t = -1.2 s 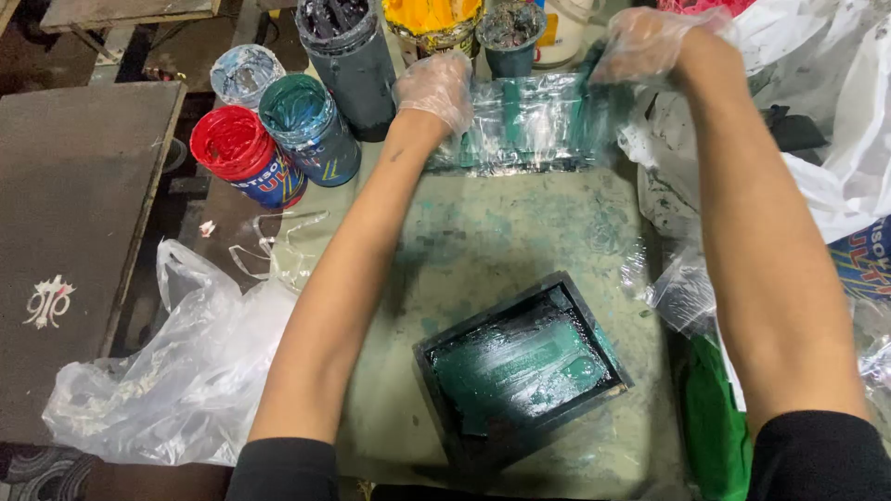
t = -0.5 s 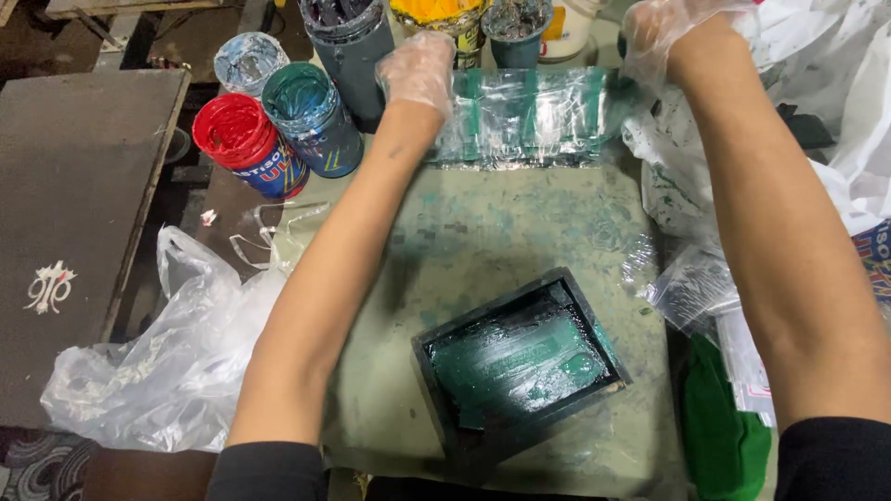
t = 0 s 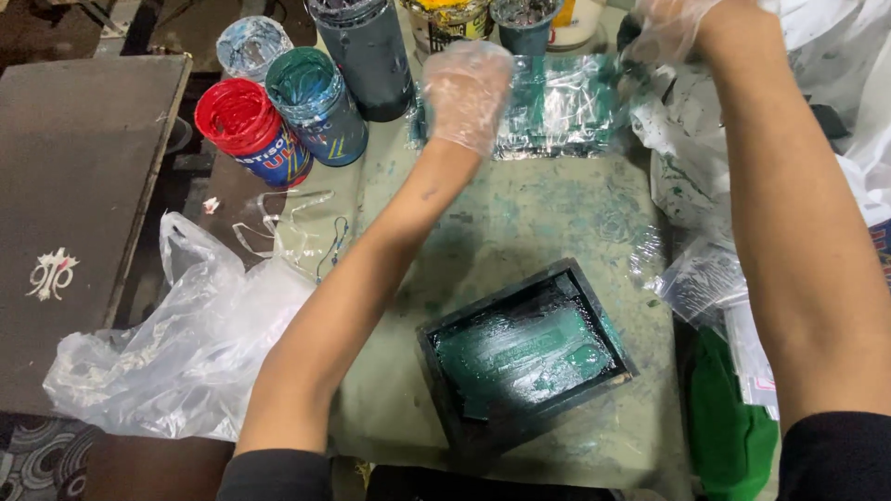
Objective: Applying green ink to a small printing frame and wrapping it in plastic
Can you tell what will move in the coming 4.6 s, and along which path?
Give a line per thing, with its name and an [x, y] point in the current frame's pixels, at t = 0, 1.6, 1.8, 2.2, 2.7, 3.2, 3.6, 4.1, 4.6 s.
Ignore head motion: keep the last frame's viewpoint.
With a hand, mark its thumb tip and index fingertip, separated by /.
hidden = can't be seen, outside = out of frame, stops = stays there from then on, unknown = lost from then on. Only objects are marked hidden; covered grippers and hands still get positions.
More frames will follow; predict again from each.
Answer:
clear plastic sheet: hidden hidden hidden hidden hidden hidden [721, 282] [708, 286] [687, 273]
left hand: [463, 80]/[470, 78] [571, 106]/[599, 82] [588, 138]/[608, 110] [606, 97]/[615, 90] [591, 58]/[592, 23] [734, 123]/[724, 104] [690, 260]/[707, 244] [668, 273]/[682, 269] [640, 249]/[641, 240]
right hand: [628, 43]/[643, 35] [699, 21]/outside [744, 51]/outside outside/[678, 81] [673, 130]/[697, 17] [815, 114]/[776, 85] outside/[864, 137] [858, 198]/[854, 154] [817, 213]/[829, 169]

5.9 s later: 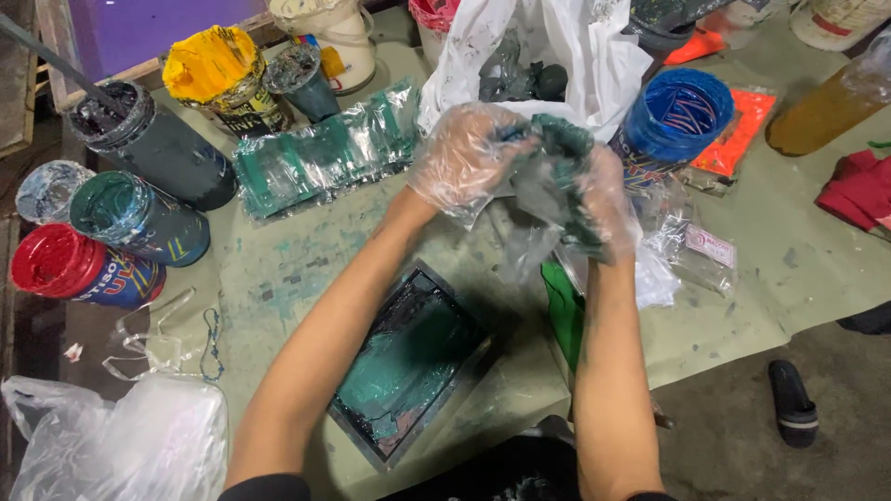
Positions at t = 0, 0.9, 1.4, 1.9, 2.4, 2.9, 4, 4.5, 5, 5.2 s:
small black printing frame with green ink: [406, 365] [406, 365] [406, 365] [406, 365] [406, 365] [406, 365] [406, 365] [399, 369] [387, 354] [368, 291]
clear plastic sheet: [522, 209] [363, 115] [269, 146] [300, 163] [386, 214] [361, 245] [343, 264] [314, 275] [332, 271] [278, 286]
bunch of clear plastic bags: [543, 248] [539, 218] [544, 231] [514, 239] hidden hidden hidden hidden hidden hidden
left hand: [541, 148]/[526, 154] [330, 46]/[315, 51] [233, 55]/[196, 40] [305, 98]/[314, 123] [362, 169]/[332, 106] [282, 246]/[273, 232] [232, 289]/[243, 287] [233, 285]/[234, 281] [246, 280]/[253, 275] [239, 284]/[246, 276]
right hand: [532, 194]/[537, 153] [557, 202]/[561, 196] [552, 189]/[576, 179] [496, 113]/[505, 91] [428, 179]/[425, 170] [411, 195]/[420, 189] [413, 183]/[425, 173] [376, 302]/[368, 294] [380, 303]/[391, 284] [371, 249]/[402, 226]

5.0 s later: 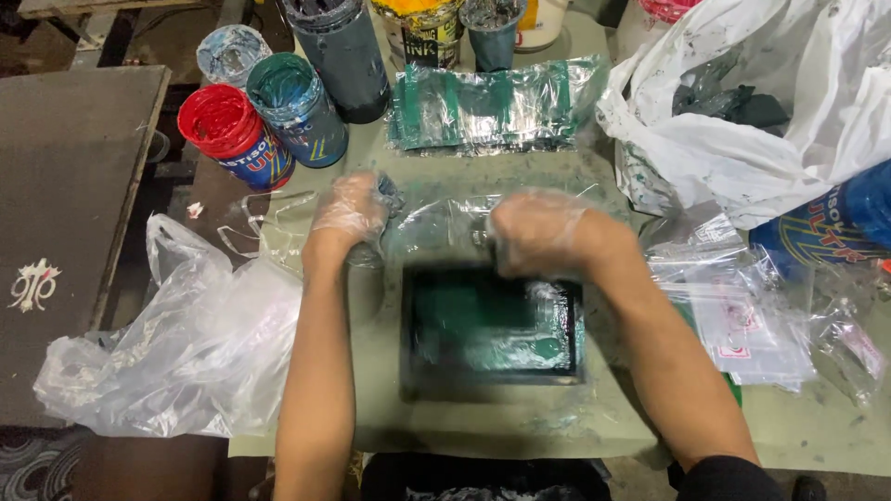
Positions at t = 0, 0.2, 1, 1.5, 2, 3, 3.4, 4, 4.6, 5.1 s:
small black printing frame with green ink: [493, 327] [504, 261] [587, 83] [608, 77] [595, 82] [585, 95] [588, 93] [566, 100] [504, 150] [505, 154]
clear plastic sheet: [452, 225] [400, 221] [505, 220] [514, 228] [501, 257] [481, 244] [472, 248] [488, 244] [475, 251] [478, 251]
left hand: [375, 205]/[379, 202] [370, 206]/[373, 201] [496, 196]/[489, 158] [483, 189]/[521, 151] [456, 214]/[460, 212] [525, 204]/[535, 206] [564, 269]/[561, 218] [459, 213]/[457, 189] [382, 222]/[403, 192] [381, 225]/[398, 199]
right hand: [509, 277]/[524, 262] [531, 222]/[563, 210] [648, 84]/[702, 88] [673, 66]/[736, 86] [661, 73]/[728, 85] [657, 82]/[704, 66] [658, 79]/[709, 77] [638, 87]/[676, 95] [559, 106]/[549, 104] [569, 144]/[569, 124]

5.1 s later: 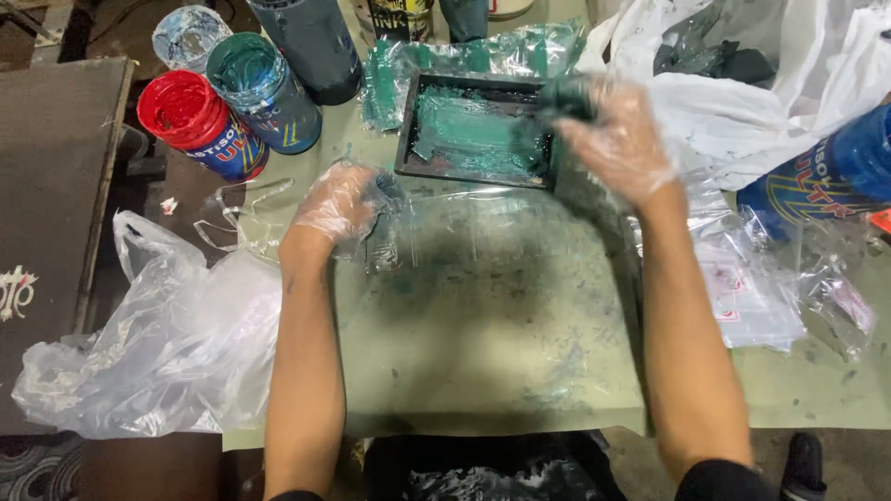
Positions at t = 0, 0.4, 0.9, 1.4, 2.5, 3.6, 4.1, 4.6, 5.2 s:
small black printing frame with green ink: [480, 131] [480, 131] [480, 131] [480, 131] [480, 131] [485, 46] [472, 31] [472, 51] [515, 77]
clear plastic sheet: [462, 231] [443, 229] [427, 231] [448, 227] [461, 222] [474, 225] stops
left hand: [360, 209]/[377, 182] [362, 201]/[366, 179] [367, 195]/[351, 172] [386, 222]/[386, 221] [373, 224]/[369, 224] [463, 90]/[379, 59] [435, 55]/[376, 21] [432, 75]/[375, 24] [474, 106]/[440, 36]
right hand: [543, 112]/[545, 92] [501, 220]/[484, 205] [510, 223]/[501, 225] [529, 213]/[511, 216] [568, 131]/[589, 140] [580, 91]/[611, 130] [575, 87]/[602, 131] [615, 74]/[614, 44] [531, 30]/[536, 26]

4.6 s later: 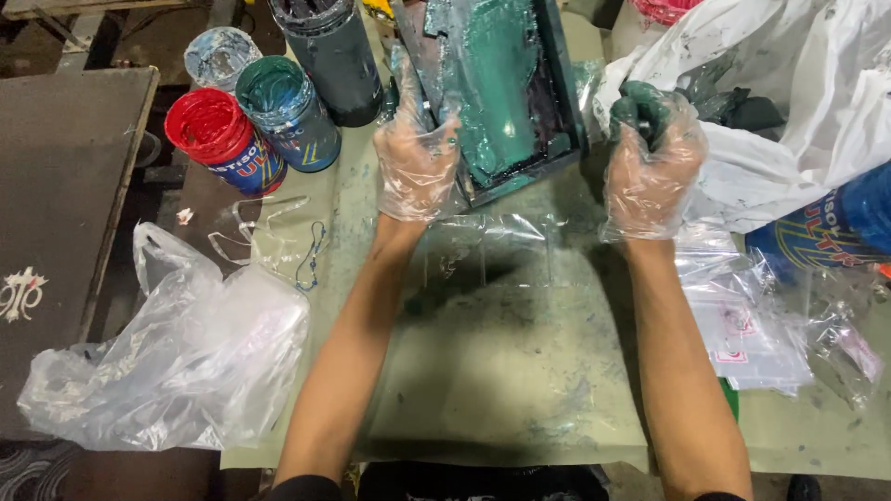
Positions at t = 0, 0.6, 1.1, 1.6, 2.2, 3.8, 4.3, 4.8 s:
small black printing frame with green ink: [494, 90] [534, 118] [536, 129] [518, 161] [514, 235] [549, 103] [547, 105] [583, 144]
left hand: [454, 111]/[403, 61] [492, 141]/[465, 77] [500, 156]/[479, 91] [503, 129]/[496, 92] [494, 138]/[493, 126] [499, 94]/[490, 18] [474, 101]/[482, 71] [511, 127]/[489, 74]
right hand: [631, 121]/[632, 93] [552, 76]/[557, 72] [513, 72]/[546, 82] [559, 94]/[556, 87] [573, 191]/[570, 173] [609, 76]/[626, 42] [640, 42]/[646, 33] [657, 78]/[666, 64]

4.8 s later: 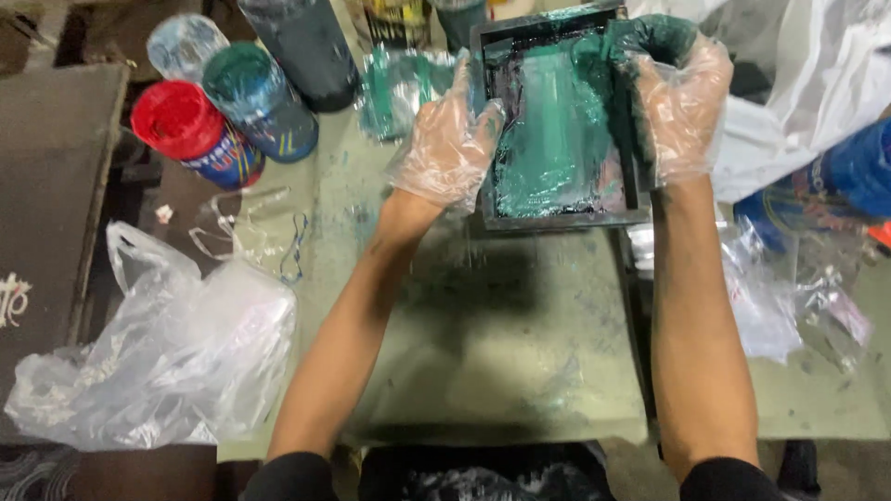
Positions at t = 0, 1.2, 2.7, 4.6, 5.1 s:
small black printing frame with green ink: [560, 122] [536, 225] [534, 232] [532, 238] [534, 228]
small ink-covered squeegee card: hidden [495, 197] [495, 197] [531, 171] [532, 246]
left hand: [485, 107]/[459, 53] [502, 212]/[468, 181] [480, 196]/[463, 169] [518, 165]/[512, 161] [476, 140]/[506, 137]
right hand: [629, 49]/[638, 33] [579, 172]/[583, 163] [578, 200]/[587, 192] [546, 194]/[548, 186] [556, 246]/[543, 235]

